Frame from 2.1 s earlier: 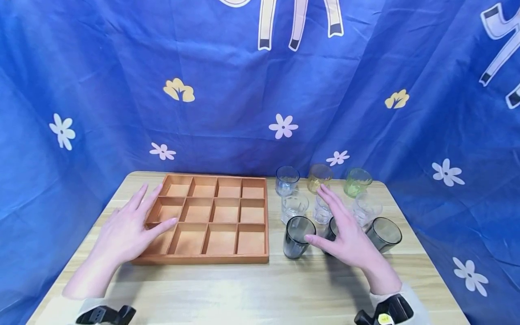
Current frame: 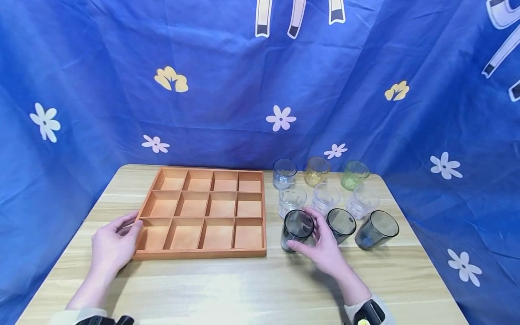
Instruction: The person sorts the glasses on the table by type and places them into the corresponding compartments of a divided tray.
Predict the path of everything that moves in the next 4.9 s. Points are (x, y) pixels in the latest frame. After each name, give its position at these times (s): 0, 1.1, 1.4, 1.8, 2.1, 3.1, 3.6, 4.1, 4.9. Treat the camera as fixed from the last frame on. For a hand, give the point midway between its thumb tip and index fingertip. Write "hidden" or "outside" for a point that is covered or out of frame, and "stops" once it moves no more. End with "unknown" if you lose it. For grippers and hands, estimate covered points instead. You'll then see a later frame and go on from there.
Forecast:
dark gray tall glass: (297, 230) (297, 230) (297, 231) (295, 231) (295, 228) (282, 209) (265, 193) (248, 181) (225, 166)
right hand: (284, 226) (277, 228) (276, 228) (274, 228) (273, 225) (259, 206) (243, 190) (225, 177) (203, 160)

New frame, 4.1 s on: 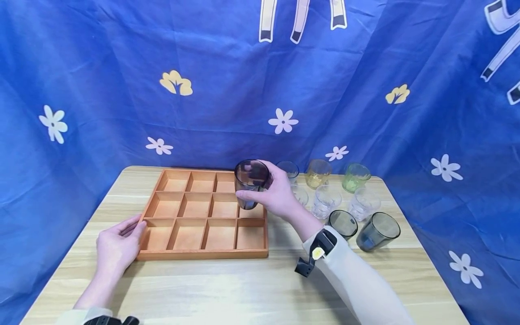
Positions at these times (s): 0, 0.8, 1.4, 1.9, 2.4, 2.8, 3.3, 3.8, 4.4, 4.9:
dark gray tall glass: (251, 182) (229, 168) (211, 161) (203, 165) (201, 168) (200, 172) stops
right hand: (228, 178) (207, 161) (190, 154) (182, 157) (180, 162) (180, 167) (178, 172) (183, 170) (204, 167) (221, 169)

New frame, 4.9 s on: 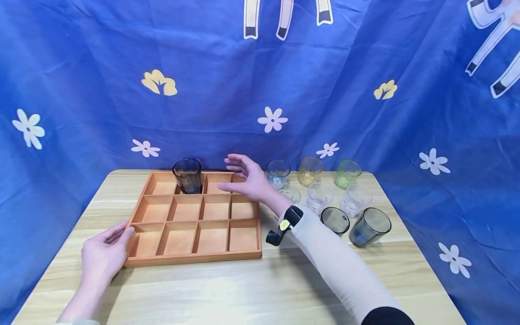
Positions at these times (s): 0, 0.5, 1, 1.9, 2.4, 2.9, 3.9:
right hand: (210, 171) (235, 178) (271, 182) (312, 203) (318, 213) (318, 218) (314, 224)

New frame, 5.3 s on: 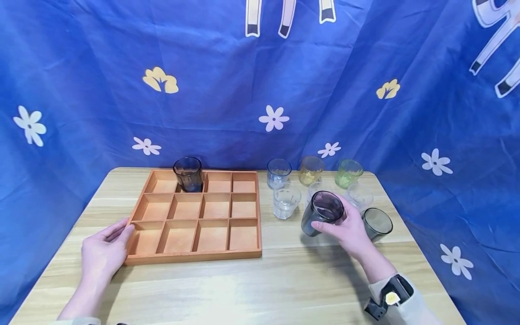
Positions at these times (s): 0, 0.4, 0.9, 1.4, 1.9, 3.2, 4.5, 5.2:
dark gray tall glass: (322, 213) (311, 203) (292, 189) (274, 177) (259, 170) (231, 162) (219, 174) (218, 175)
right hand: (304, 210) (294, 201) (274, 186) (254, 172) (240, 165) (211, 155) (198, 171) (199, 173)

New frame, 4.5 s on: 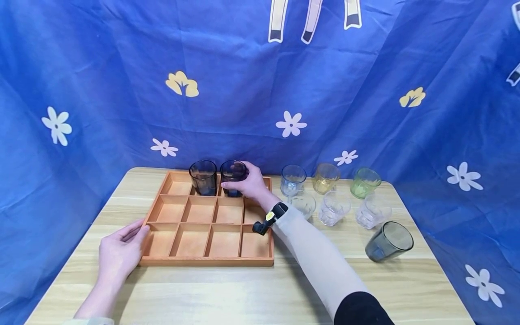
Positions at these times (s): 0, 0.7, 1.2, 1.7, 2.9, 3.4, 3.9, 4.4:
right hand: (213, 174) (214, 176) (228, 172) (250, 171) (315, 180) (339, 188) (362, 201) (375, 211)

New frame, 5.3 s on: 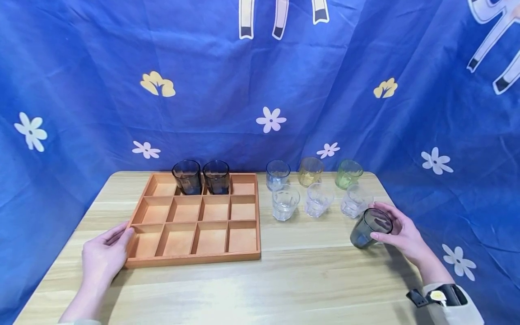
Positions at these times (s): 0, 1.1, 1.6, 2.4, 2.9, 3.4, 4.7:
dark gray tall glass: (371, 228) (369, 228) (364, 221) (332, 198) (307, 184) (284, 171) (253, 167)
right hand: (362, 221) (356, 225) (352, 215) (320, 193) (297, 177) (274, 164) (238, 160)

